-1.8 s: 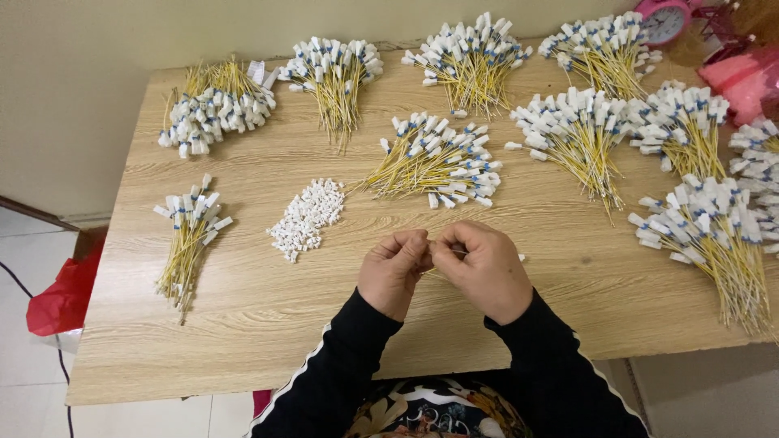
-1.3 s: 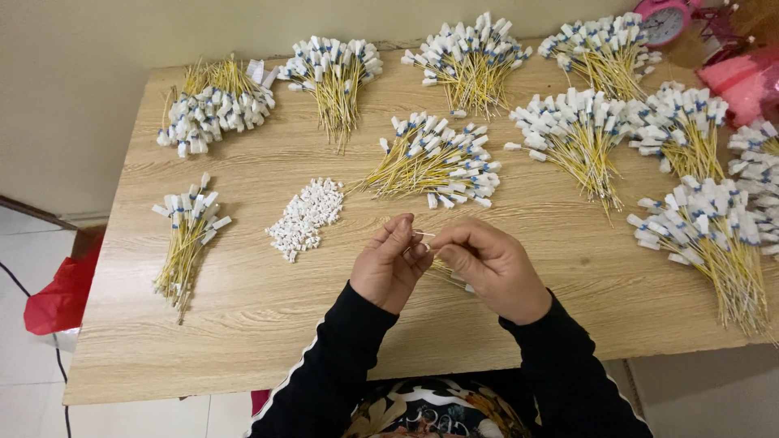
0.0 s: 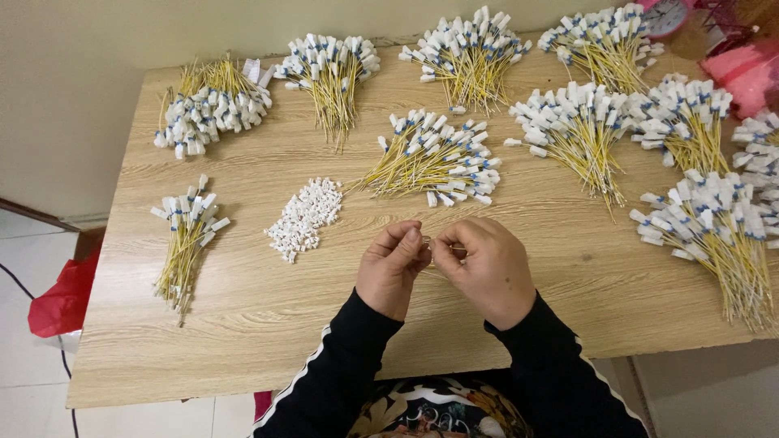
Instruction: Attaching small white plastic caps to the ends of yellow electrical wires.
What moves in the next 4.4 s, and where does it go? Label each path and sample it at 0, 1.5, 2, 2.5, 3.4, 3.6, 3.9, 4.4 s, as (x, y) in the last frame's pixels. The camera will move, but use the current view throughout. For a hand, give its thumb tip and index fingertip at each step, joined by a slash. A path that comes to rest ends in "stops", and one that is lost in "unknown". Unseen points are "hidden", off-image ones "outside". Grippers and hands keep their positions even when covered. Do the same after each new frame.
yellow wire with white connector: hidden (484, 208) (479, 218) (434, 249) (445, 235) (446, 229) (443, 229) (444, 243)
left hand: (416, 232)/(418, 226) (455, 223)/(450, 199) (416, 234)/(419, 237) (424, 245)/(425, 249) (340, 182)/(339, 173) (340, 181)/(337, 179) (338, 180)/(334, 178) (415, 234)/(423, 220)
right hand: (432, 241)/(442, 250) (496, 219)/(499, 211) (520, 225)/(528, 213) (438, 239)/(433, 233) (449, 236)/(449, 238) (452, 232)/(450, 235) (445, 234)/(446, 234) (439, 246)/(439, 243)

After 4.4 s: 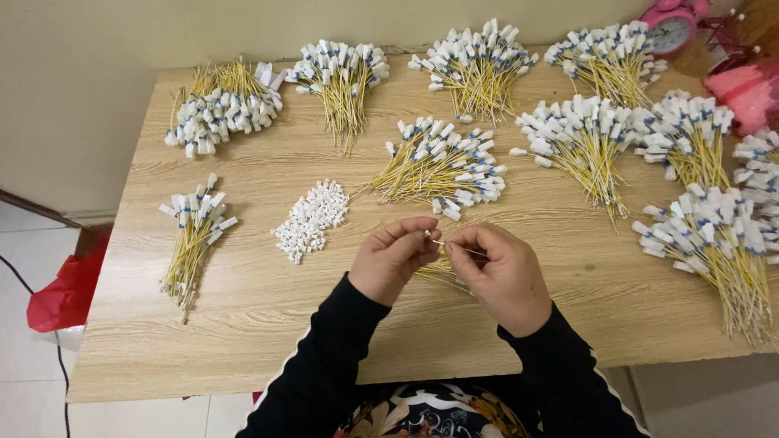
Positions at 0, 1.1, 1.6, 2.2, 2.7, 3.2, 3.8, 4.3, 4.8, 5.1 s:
yellow wire with white connector: (453, 246) (449, 245) (448, 236) (450, 242) (449, 240) (438, 251) hidden hidden hidden hidden
yellow wire with white connector: hidden hidden hidden hidden hidden hidden (449, 206) (475, 239) (472, 229) (449, 246)
left hand: (424, 236)/(432, 223) (426, 241)/(436, 233) (426, 235)/(435, 226) (426, 237)/(434, 228) (428, 237)/(436, 227) (413, 250)/(422, 243) (408, 247)/(411, 235) (462, 233)/(459, 210) (415, 238)/(418, 242) (439, 243)/(443, 246)
right hand: (448, 248)/(449, 245) (450, 246)/(450, 253) (455, 233)/(443, 227) (451, 243)/(452, 240) (451, 242)/(455, 243) (447, 247)/(450, 246) (446, 219)/(452, 207) (484, 241)/(481, 233) (522, 228)/(523, 225) (457, 244)/(450, 236)

